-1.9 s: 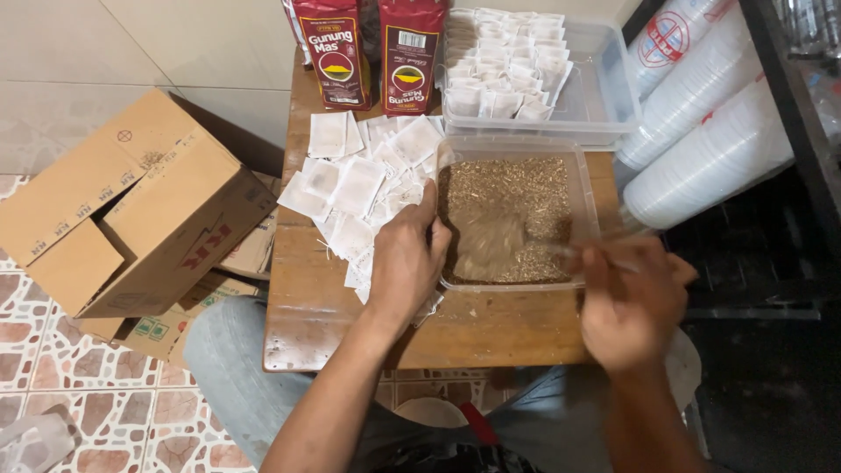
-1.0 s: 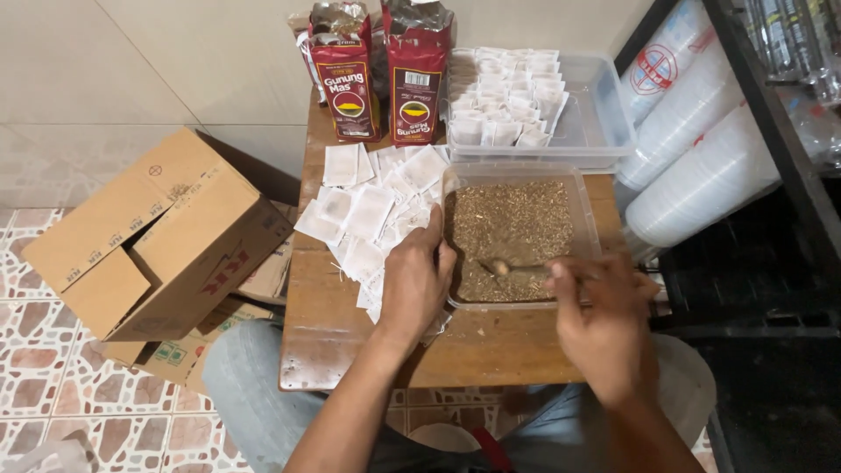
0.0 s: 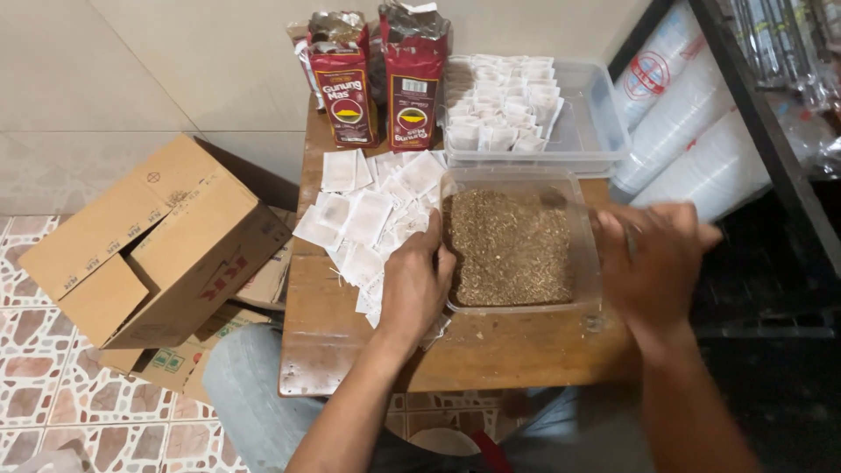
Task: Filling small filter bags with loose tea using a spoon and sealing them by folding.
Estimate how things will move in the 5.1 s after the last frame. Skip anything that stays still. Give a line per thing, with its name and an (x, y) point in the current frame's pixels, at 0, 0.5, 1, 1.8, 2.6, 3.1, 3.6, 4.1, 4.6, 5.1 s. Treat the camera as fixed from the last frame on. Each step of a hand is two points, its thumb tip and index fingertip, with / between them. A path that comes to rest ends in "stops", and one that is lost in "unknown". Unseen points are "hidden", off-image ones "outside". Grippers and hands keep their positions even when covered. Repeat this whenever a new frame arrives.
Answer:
metal spoon: (591, 217) (593, 270) (598, 275) (553, 282) (552, 294) (608, 257) (522, 260) (532, 218) (539, 254) (538, 243)
right hand: (609, 217)/(599, 220) (599, 274)/(593, 273) (608, 278)/(602, 283) (564, 288)/(562, 286) (577, 302)/(570, 294) (639, 257)/(636, 259) (533, 260)/(523, 270) (520, 213)/(513, 212) (553, 271)/(545, 271) (549, 248)/(546, 248)

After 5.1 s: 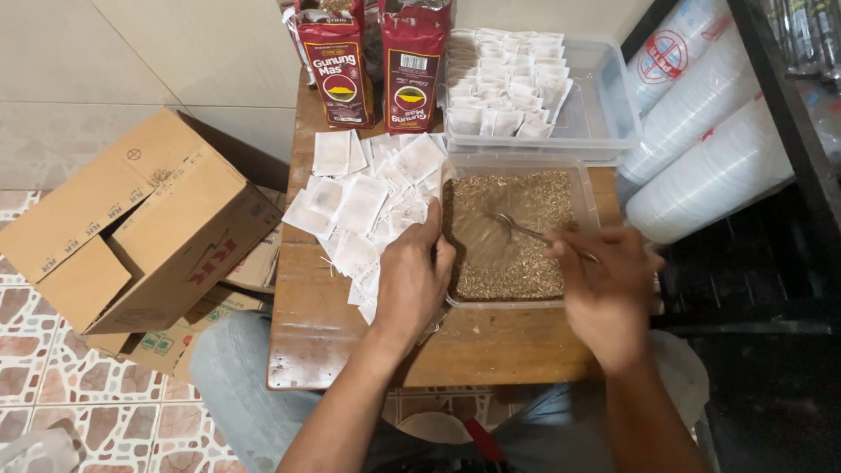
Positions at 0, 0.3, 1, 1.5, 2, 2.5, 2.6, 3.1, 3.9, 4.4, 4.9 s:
metal spoon: (543, 238) (582, 230) (569, 238) (544, 261) (558, 256) (604, 211) (573, 225) (594, 212) (550, 224) (595, 286) (592, 277)
right hand: (554, 243)/(551, 243) (609, 238)/(605, 242) (589, 239)/(586, 250) (565, 272)/(541, 280) (597, 291)/(578, 267) (613, 226)/(607, 218) (568, 234)/(575, 239) (600, 216)/(602, 228) (562, 234)/(553, 236) (606, 297)/(593, 284) (613, 301)/(605, 293)

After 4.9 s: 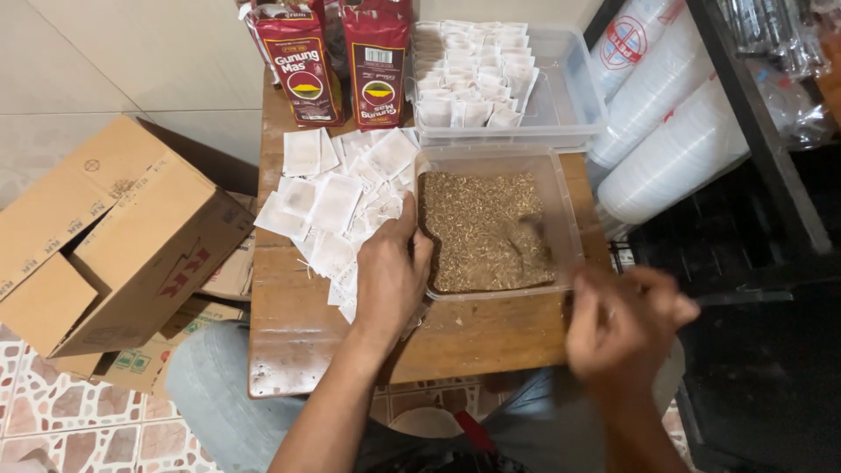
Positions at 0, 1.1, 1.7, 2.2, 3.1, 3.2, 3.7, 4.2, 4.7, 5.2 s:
metal spoon: (568, 263) (539, 202) (555, 226) (495, 214) (541, 249) stops
small white filter bag: hidden hidden hidden hidden hidden hidden (320, 194) (345, 198) (376, 208) (403, 212)
left hand: (422, 232)/(412, 193) (419, 238)/(416, 206) (415, 237)/(403, 196) (311, 196)/(308, 200) (331, 219)/(312, 209) (333, 220)/(313, 212) (327, 202)/(322, 194) (354, 202)/(335, 200) (406, 237)/(384, 162) (401, 216)/(401, 195)
right hand: (588, 284)/(579, 276) (540, 206)/(536, 203) (574, 235)/(572, 227) (447, 227)/(450, 218) (340, 200)/(336, 180) (341, 198)/(339, 191) (338, 196)/(328, 189) (360, 199)/(351, 180) (394, 200)/(391, 199) (411, 235)/(408, 236)

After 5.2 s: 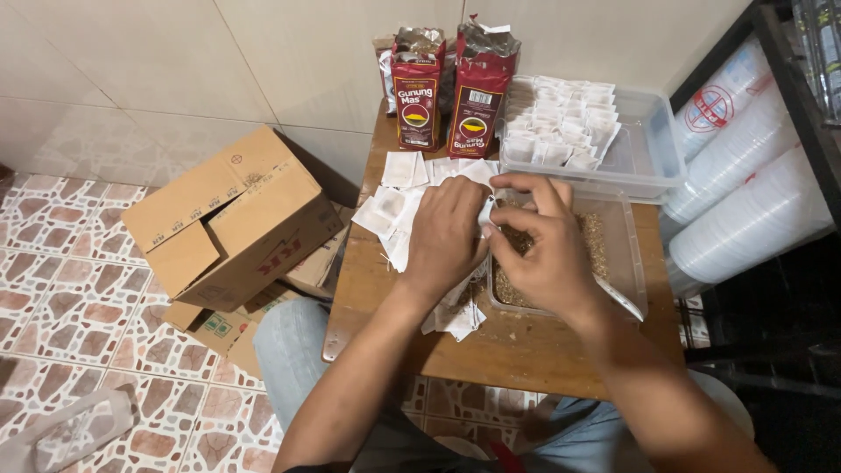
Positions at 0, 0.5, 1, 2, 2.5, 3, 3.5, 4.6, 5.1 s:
metal spoon: (607, 288) (607, 288) (603, 271) (594, 238) (621, 249) (597, 231) (638, 264) (646, 229) (635, 216)
small white filter bag: (486, 214) (490, 212) (502, 232) (513, 245) (514, 250) (517, 251) (512, 239) (560, 248) (559, 246)
left hand: (483, 219)/(486, 201) (486, 223)/(487, 197) (512, 245)/(514, 218) (532, 240)/(517, 237) (533, 249)/(521, 240) (546, 250)/(531, 242) (515, 238)/(510, 230) (545, 262)/(546, 240) (542, 256)/(547, 242)
right hand: (491, 232)/(488, 233) (492, 232)/(495, 240) (519, 224)/(517, 241) (607, 232)/(606, 224) (645, 245)/(638, 231) (625, 232)/(613, 231) (680, 250)/(645, 261) (696, 194)/(664, 213) (671, 178)/(644, 211)

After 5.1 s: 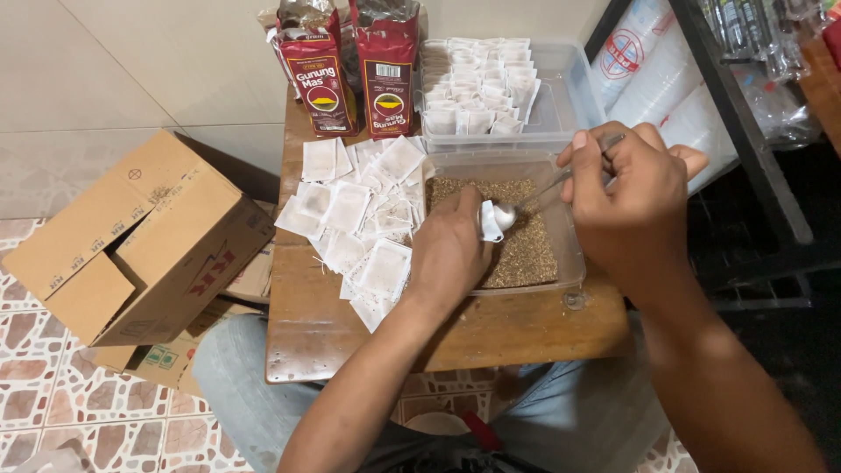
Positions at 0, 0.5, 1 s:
metal spoon: (557, 181) (597, 227) (587, 241)
small white filter bag: (490, 222) (460, 220) (455, 219)
left hand: (475, 235)/(477, 221) (443, 222)/(450, 213) (440, 234)/(446, 203)
right hand: (582, 140)/(561, 179) (649, 220)/(617, 226) (630, 228)/(600, 236)

